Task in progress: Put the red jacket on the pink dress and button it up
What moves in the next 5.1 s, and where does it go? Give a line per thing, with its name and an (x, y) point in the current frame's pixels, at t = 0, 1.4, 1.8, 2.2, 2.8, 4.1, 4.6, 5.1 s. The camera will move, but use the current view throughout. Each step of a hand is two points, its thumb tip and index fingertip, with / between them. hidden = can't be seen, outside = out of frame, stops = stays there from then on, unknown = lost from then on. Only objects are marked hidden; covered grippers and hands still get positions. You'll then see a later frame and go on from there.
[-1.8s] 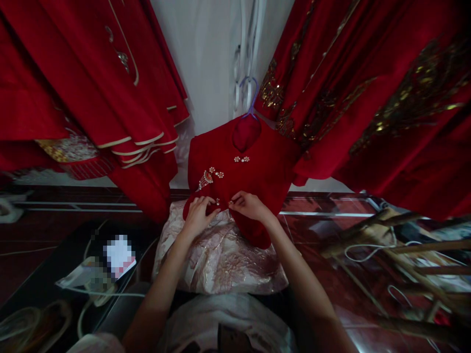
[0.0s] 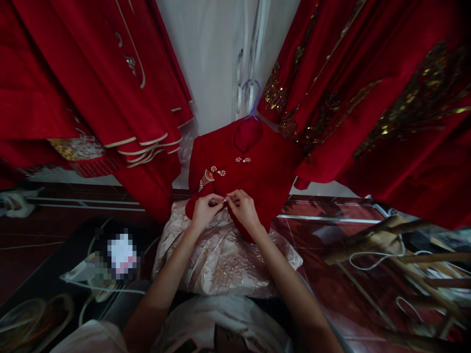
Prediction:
red jacket with floral buttons: (241, 180) (242, 178) (242, 177) (242, 177) (245, 178) (237, 181) (245, 140) (245, 140)
left hand: (223, 203)/(223, 200) (215, 177)/(215, 172) (219, 173)/(220, 171) (220, 172)/(221, 171) (247, 162)/(245, 159) (227, 152)/(224, 156) (218, 139)/(214, 136) (208, 143)/(205, 136)
right hand: (229, 199)/(227, 197) (243, 189)/(239, 188) (241, 190)/(237, 190) (241, 190)/(238, 190) (243, 190)/(239, 189) (239, 146)/(256, 145) (283, 137)/(285, 136) (286, 137)/(291, 148)

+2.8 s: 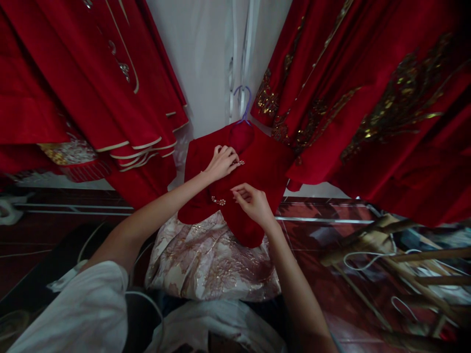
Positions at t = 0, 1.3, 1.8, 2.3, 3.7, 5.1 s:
red jacket with floral buttons: (235, 180) (228, 183) (235, 144) (235, 144) (185, 184) (185, 184)
pink brocade dress: (214, 260) (214, 260) (214, 260) (214, 260) (222, 233) (223, 231)
left hand: (239, 165)/(238, 162) (220, 156)/(217, 159) (211, 143)/(208, 139) (201, 147)/(199, 140) (241, 173)/(238, 175) (201, 156)/(203, 158)
right hand: (235, 193)/(231, 192) (232, 150)/(249, 148) (274, 140)/(276, 139) (277, 141)/(283, 151) (263, 159)/(263, 157) (281, 137)/(280, 138)

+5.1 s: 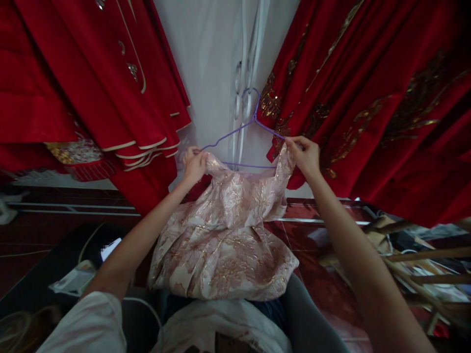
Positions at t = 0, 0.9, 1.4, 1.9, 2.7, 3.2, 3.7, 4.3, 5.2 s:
red jacket with floral buttons: (199, 189) (199, 189) (188, 185) (180, 182) (210, 174) (208, 170) (218, 161) (234, 159) (239, 166)
pink brocade dress: (231, 230) (229, 230) (229, 227) (230, 228) (232, 234) (230, 255) stops
purple wire hanger: (254, 121) (256, 120) (257, 120) (257, 120) (248, 121) (243, 119) (244, 119) (250, 121) (251, 120)
left hand: (206, 157)/(208, 159) (214, 144)/(215, 153) unknown
right hand: (287, 139)/(286, 140) (290, 137)/(289, 140) (287, 136)/(287, 143) (288, 135)/(288, 143) (274, 146)/(280, 153) (247, 156)/(246, 152) (257, 152)/(258, 147) (315, 156)/(309, 151) (248, 181)/(248, 168)

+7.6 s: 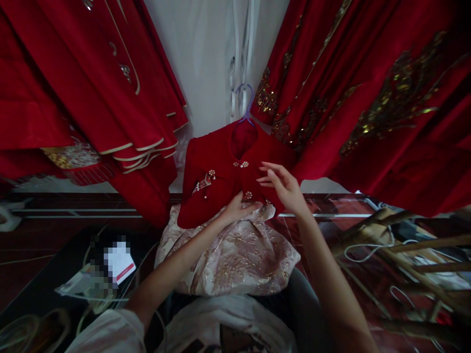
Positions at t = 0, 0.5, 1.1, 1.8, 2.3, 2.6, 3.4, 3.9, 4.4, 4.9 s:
left hand: (260, 204)/(258, 192) (244, 179)/(250, 197) (246, 200)/(237, 195) (214, 179)/(207, 173) (214, 178)/(209, 172) (215, 178)/(209, 172) (216, 176)/(216, 173) (214, 178)/(214, 174) (236, 206)/(232, 199) (263, 216)/(258, 196)
right hand: (269, 172)/(262, 162) (288, 168)/(279, 161) (238, 193)/(242, 187) (240, 187)/(242, 183) (231, 182)/(231, 178) (222, 177)/(223, 174) (220, 173)/(220, 171) (221, 174)/(218, 172) (252, 185)/(244, 183) (255, 182)/(247, 179)

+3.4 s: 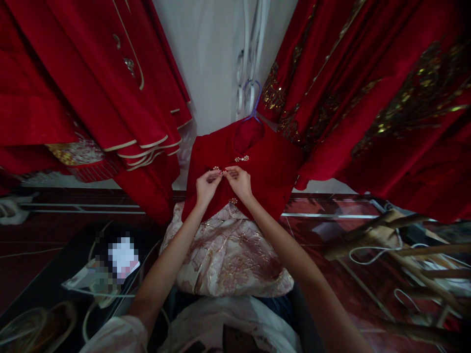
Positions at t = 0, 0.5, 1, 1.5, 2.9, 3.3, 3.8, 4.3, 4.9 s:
left hand: (221, 176)/(221, 172) (219, 178)/(219, 173) (242, 207)/(237, 200) (269, 218)/(264, 197) (221, 200)/(218, 192) (219, 198)/(219, 196) (217, 198)/(218, 194) (218, 198)/(219, 195) (220, 201)/(219, 196)
right hand: (225, 172)/(225, 170) (227, 174)/(224, 172) (259, 187)/(251, 184) (262, 183)/(254, 180) (239, 199)/(242, 198) (230, 196)/(229, 193) (225, 194)/(222, 193) (224, 194)/(221, 194) (245, 188)/(243, 186)

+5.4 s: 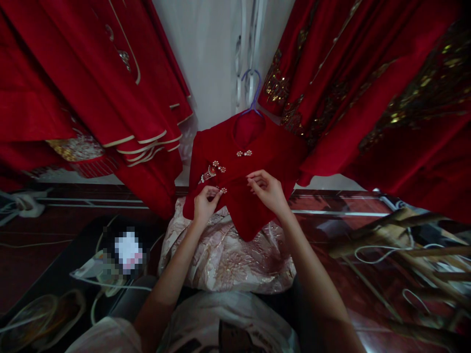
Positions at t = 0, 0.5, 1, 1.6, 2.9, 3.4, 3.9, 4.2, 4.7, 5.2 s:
red jacket with floral buttons: (241, 173) (243, 173) (243, 173) (246, 175) (247, 136) (240, 145) (196, 179) stops
pink brocade dress: (225, 253) (225, 253) (225, 253) (225, 253) (225, 253) (235, 223) (235, 221) (232, 226) (236, 226) (236, 226)
left hand: (222, 191)/(218, 191) (218, 170)/(220, 163) (222, 169)/(223, 167) (247, 157)/(248, 152) (219, 138)/(216, 130) (208, 137)/(206, 145) (193, 131)/(193, 144) (204, 157)/(202, 164) (254, 169)/(251, 171) (253, 174)/(251, 176)
right hand: (250, 180)/(249, 178) (254, 179)/(252, 177) (253, 179)/(252, 178) (256, 179)/(254, 177) (288, 129)/(289, 139) (298, 128)/(303, 143) (310, 142)/(307, 147) (290, 162)/(291, 165) (305, 145)/(301, 147) (317, 143)/(306, 144)

